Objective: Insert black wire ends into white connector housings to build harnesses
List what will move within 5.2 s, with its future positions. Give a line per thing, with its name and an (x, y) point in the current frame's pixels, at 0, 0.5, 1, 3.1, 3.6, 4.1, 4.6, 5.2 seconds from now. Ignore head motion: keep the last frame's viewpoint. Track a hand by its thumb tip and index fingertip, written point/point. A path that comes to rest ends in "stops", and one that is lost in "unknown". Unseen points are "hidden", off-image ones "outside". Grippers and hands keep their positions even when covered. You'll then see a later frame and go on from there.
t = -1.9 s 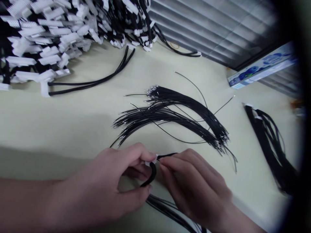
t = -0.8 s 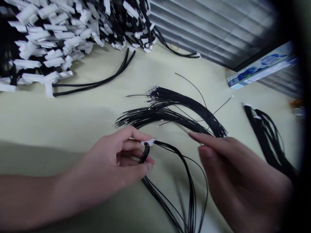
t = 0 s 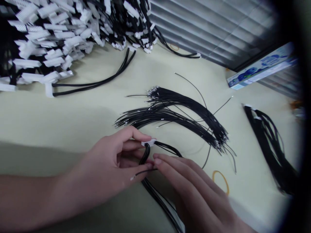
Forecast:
white connector with black wire harness: (149, 142) (151, 148) (152, 148) (154, 154) (155, 155) (157, 156) (154, 157) (154, 157)
single black wire: (177, 164) (189, 163) hidden hidden hidden (193, 167) hidden hidden
left hand: (157, 163)/(149, 144) (160, 170)/(151, 149) (158, 170)/(153, 149) (161, 179)/(158, 154) (159, 182)/(159, 156) (153, 182)/(160, 161) (152, 182)/(156, 160) (154, 179)/(156, 157)
right hand: (178, 189)/(159, 167) (173, 164)/(170, 160) unknown

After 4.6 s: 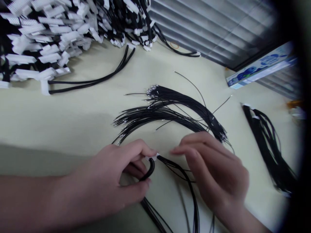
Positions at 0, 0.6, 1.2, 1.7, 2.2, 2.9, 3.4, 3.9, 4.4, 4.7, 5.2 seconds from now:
white connector with black wire harness: (154, 157) (154, 156) (152, 153) (152, 152) (151, 151) (152, 153) stops
pair of black wires: hidden (188, 129) (186, 151) (180, 175) (177, 173) (175, 170) (173, 169) (172, 168) (169, 167) (167, 166) (166, 165)
left hand: (151, 181)/(156, 159) (153, 179)/(156, 156) (153, 177)/(154, 153) (154, 174)/(154, 153) (154, 173)/(153, 152) (153, 175)/(155, 153) (153, 177)/(158, 155) (150, 178)/(157, 156) (150, 179)/(158, 156) (150, 177)/(158, 157) (153, 178)/(159, 158)
right hand: (183, 147)/(172, 150) (185, 132)/(183, 127) (187, 154)/(187, 157) (176, 174)/(176, 178) (171, 173)/(172, 177) (171, 175)/(173, 174) (171, 173)/(169, 165) (167, 175)/(168, 166) (167, 172)/(165, 162) (167, 175)/(163, 162) (167, 171)/(162, 159)

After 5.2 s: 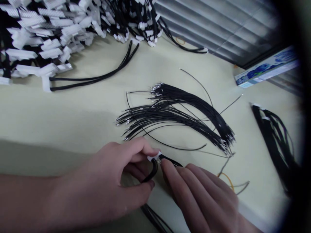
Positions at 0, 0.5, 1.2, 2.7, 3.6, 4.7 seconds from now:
white connector with black wire harness: (156, 157) (161, 164) (157, 163) (151, 169) (150, 168) (148, 171)
pair of black wires: (171, 168) (173, 170) (176, 172) (175, 175) (171, 175) (177, 179)
left hand: (157, 182)/(163, 161) (151, 184)/(158, 173) (148, 182)/(156, 171) (142, 176)/(144, 175) (143, 176)/(143, 174) (147, 175)/(142, 179)

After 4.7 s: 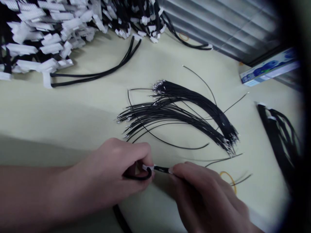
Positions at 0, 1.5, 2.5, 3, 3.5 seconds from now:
white connector with black wire harness: (149, 169) (151, 169) (158, 182) (157, 183) (156, 186)
pair of black wires: (179, 177) (180, 183) (190, 188) (189, 191) (186, 201)
left hand: (148, 173)/(143, 177) (143, 174)/(141, 176) (154, 181)/(157, 187) (151, 180)/(156, 188) (149, 180)/(154, 190)
right hand: (174, 177)/(170, 174) (176, 175)/(176, 184) (186, 182)/(180, 189) (176, 205)/(167, 183) (190, 192)/(166, 188)

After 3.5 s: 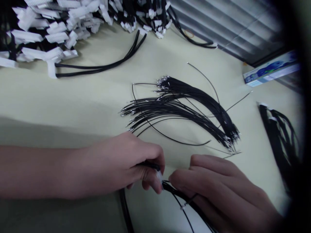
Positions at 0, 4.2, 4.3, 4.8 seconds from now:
white connector with black wire harness: (159, 177) (154, 158) stops
pair of black wires: (190, 191) (180, 157) (180, 159) (179, 160)
left hand: (152, 172)/(157, 181) (145, 162)/(145, 165) (146, 162)/(146, 165) (148, 162)/(145, 169)
right hand: (193, 183)/(170, 178) (174, 178)/(163, 162) (171, 179)/(164, 160) (169, 177)/(162, 164)

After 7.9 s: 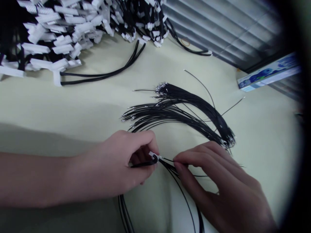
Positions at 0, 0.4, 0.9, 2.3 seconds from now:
white connector with black wire harness: (155, 157) (155, 158) (154, 161) (153, 173)
single black wire: (192, 164) (192, 170) (191, 177) hidden
left hand: (155, 164)/(155, 162) (155, 164)/(155, 164) (153, 165)/(152, 168) (146, 178)/(146, 181)
right hand: (180, 164)/(177, 167) (181, 164)/(178, 168) (178, 168)/(175, 171) (164, 139)/(155, 136)

